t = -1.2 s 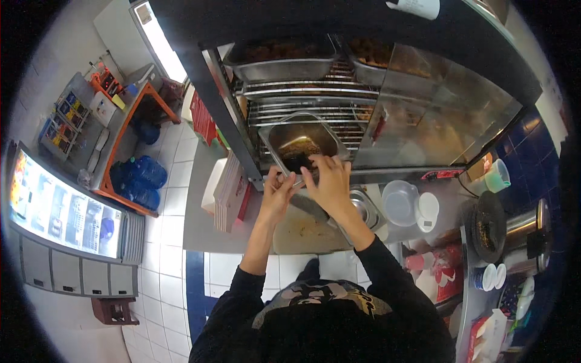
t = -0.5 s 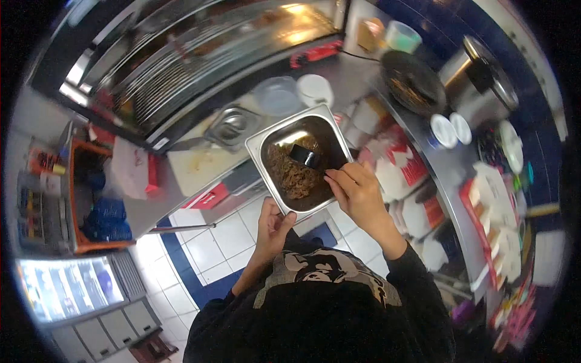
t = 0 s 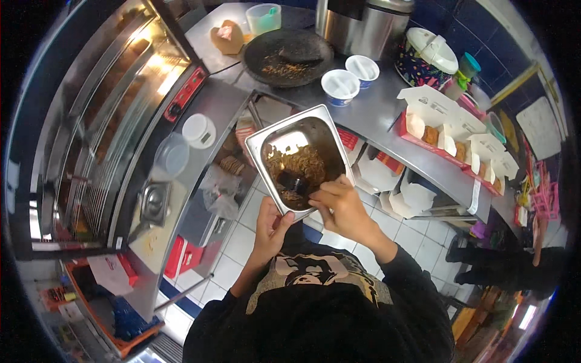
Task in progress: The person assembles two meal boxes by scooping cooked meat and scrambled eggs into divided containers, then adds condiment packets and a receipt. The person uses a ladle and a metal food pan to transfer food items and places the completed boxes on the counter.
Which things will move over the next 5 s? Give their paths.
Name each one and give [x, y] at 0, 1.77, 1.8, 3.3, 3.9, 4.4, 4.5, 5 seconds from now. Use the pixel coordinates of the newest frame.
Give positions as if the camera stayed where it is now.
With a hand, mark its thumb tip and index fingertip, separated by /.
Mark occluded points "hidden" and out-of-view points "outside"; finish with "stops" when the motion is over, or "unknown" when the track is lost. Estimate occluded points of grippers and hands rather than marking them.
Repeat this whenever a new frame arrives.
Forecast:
square steel food pan: [299, 162] [331, 56] [331, 55] [336, 51] [332, 53] [331, 56] stops
black ladle: [296, 186] [345, 66] [345, 66] [352, 56] [352, 60] [350, 62] [349, 63] [353, 46]
left hand: [292, 214]/[285, 203] [321, 81]/[319, 73] [322, 81]/[319, 73] [327, 74]/[323, 69] [322, 76]/[320, 70] [320, 78]/[317, 74] stops
right hand: [314, 204]/[313, 200] [362, 73]/[358, 74] [362, 73]/[359, 73] [371, 62]/[367, 63] [369, 67]/[367, 67] [366, 68]/[363, 68] [366, 68]/[363, 69] [374, 53]/[368, 54]

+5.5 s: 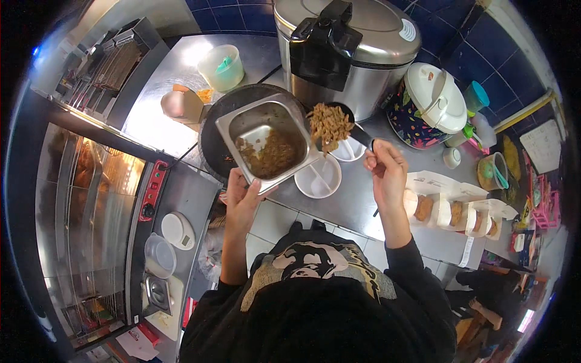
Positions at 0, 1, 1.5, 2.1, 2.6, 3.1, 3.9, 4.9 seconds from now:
square steel food pan: [267, 143] [245, 150] [246, 148] [252, 146] [279, 150] [285, 150] [298, 141] [297, 148]
black ladle: [348, 128] [332, 164] [333, 180] [326, 164] [281, 137] [277, 156] [297, 154] [283, 167]
left hand: [257, 181]/[254, 170] [237, 185]/[233, 177] [238, 184]/[235, 177] [242, 185]/[240, 175] [268, 197]/[264, 187] [270, 198]/[266, 187] [286, 194]/[281, 182] [279, 200]/[274, 190]
right hand: [379, 145]/[372, 142] [349, 184]/[346, 178] [346, 192]/[341, 186] [338, 174]/[338, 173] [306, 161]/[301, 151] [306, 185]/[295, 172] [310, 176]/[308, 173] [298, 189]/[293, 185]

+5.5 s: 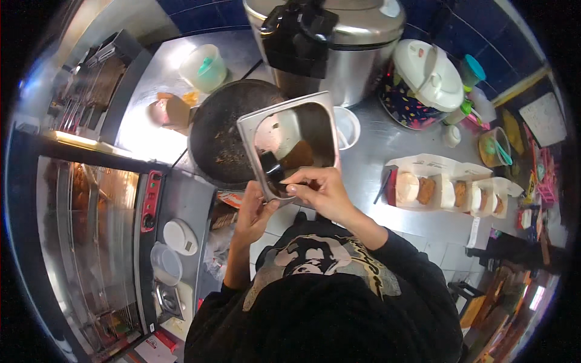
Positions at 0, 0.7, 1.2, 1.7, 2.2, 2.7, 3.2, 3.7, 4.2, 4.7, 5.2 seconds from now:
square steel food pan: [290, 147] [295, 136] [297, 139] [294, 142] [296, 143] [296, 139] [293, 139] [263, 140] [235, 150] [241, 152] [240, 154]
black ladle: [273, 169] [283, 159] [294, 165] [314, 152] [320, 140] [323, 133] [322, 131] [340, 102] [345, 129] [341, 127] [331, 134]
left hand: [275, 204]/[269, 186] [265, 180]/[249, 156] [279, 193]/[273, 169] [281, 194]/[277, 179] [283, 193]/[279, 180] [282, 185]/[279, 175] [278, 182]/[275, 172] [243, 175]/[242, 166] [221, 185]/[220, 176] [227, 184]/[227, 179] [226, 186]/[226, 180]
right hand: [285, 190]/[280, 185] [286, 177]/[286, 177] [312, 175]/[308, 171] [339, 158]/[333, 155] [345, 149]/[341, 145] [348, 142]/[344, 139] [348, 137]/[343, 136] [371, 113]/[365, 113] [358, 138]/[359, 135] [354, 140]/[355, 137] [346, 137]/[346, 136]

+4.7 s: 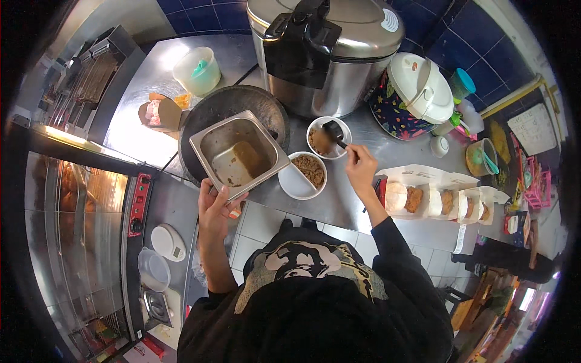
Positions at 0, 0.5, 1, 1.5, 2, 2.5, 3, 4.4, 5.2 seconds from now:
square steel food pan: [239, 155] [237, 157] [235, 156] [228, 155] [217, 176] [215, 183] [225, 178] [234, 168] [232, 163]
black ladle: [337, 135] [326, 142] [329, 147] [327, 141] [332, 143] [315, 165] [333, 137] [321, 141] [322, 138]
left hand: [223, 187]/[223, 181] [221, 189]/[221, 182] [220, 188]/[221, 182] [215, 192]/[213, 183] [205, 215]/[202, 206] [204, 224]/[202, 214] [212, 218]/[209, 208] [221, 207]/[219, 197] [219, 201]/[217, 191]
right hand: [349, 149]/[350, 146] [341, 145]/[341, 145] [343, 149]/[342, 147] [342, 145]/[341, 143] [350, 143]/[350, 142] [330, 167]/[331, 164] [349, 153]/[347, 148] [332, 154]/[331, 151] [333, 160]/[329, 151]

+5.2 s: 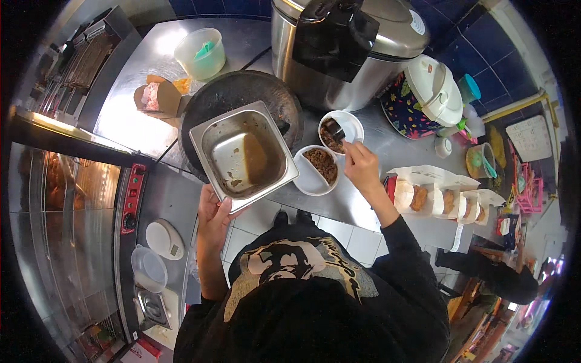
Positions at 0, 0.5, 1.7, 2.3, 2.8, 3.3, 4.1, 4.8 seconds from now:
square steel food pan: [243, 155] [256, 155] [265, 161] [260, 156] [256, 163] [259, 166] [223, 155] [229, 156]
black ladle: [337, 132] [301, 136] [262, 181] [240, 185] [248, 190] [263, 175] [336, 165] [347, 164]
left hand: [228, 197]/[225, 186] [241, 204]/[236, 191] [248, 216]/[241, 202] [247, 223]/[238, 205] [245, 219]/[241, 207] [250, 211]/[244, 199] [214, 199]/[208, 188] [218, 199]/[212, 188]
right hand: [346, 156]/[344, 146] [348, 165]/[340, 154] [283, 197]/[279, 194] [252, 210]/[250, 203] [265, 204]/[261, 198] [296, 180]/[290, 178] [349, 177]/[350, 173] [364, 177]/[364, 175]

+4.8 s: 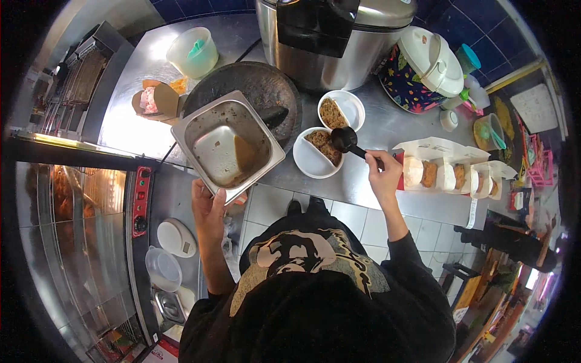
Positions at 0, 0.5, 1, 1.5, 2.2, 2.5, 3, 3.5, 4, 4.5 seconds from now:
square steel food pan: [228, 146] [233, 144] [232, 145] [232, 148] [231, 161] [247, 189] [248, 286] [205, 228] [181, 181] [138, 238]
black ladle: [349, 142] [332, 138] [344, 116] [336, 108] [343, 118] [295, 182] [252, 280] [252, 280] [252, 280] hidden
steel pan lid: [171, 307] [171, 307] [171, 307] [171, 307] [171, 307] [171, 307] [171, 307] [168, 305] [142, 305] [177, 170]
left hand: [221, 190]/[214, 180] [224, 189]/[218, 177] [224, 190]/[217, 176] [223, 193]/[217, 184] [221, 207]/[217, 197] [242, 230]/[236, 216] [257, 311]/[249, 296] [174, 294]/[163, 296] [157, 275]/[147, 265] [209, 160]/[202, 149]
right hand: [368, 154]/[368, 152] [351, 144]/[351, 142] [363, 117]/[362, 116] [352, 109]/[351, 106] [357, 112]/[358, 109] [341, 170]/[339, 167] [288, 263]/[295, 260] [263, 203]/[261, 204] [226, 157]/[230, 158] [178, 168]/[183, 154]

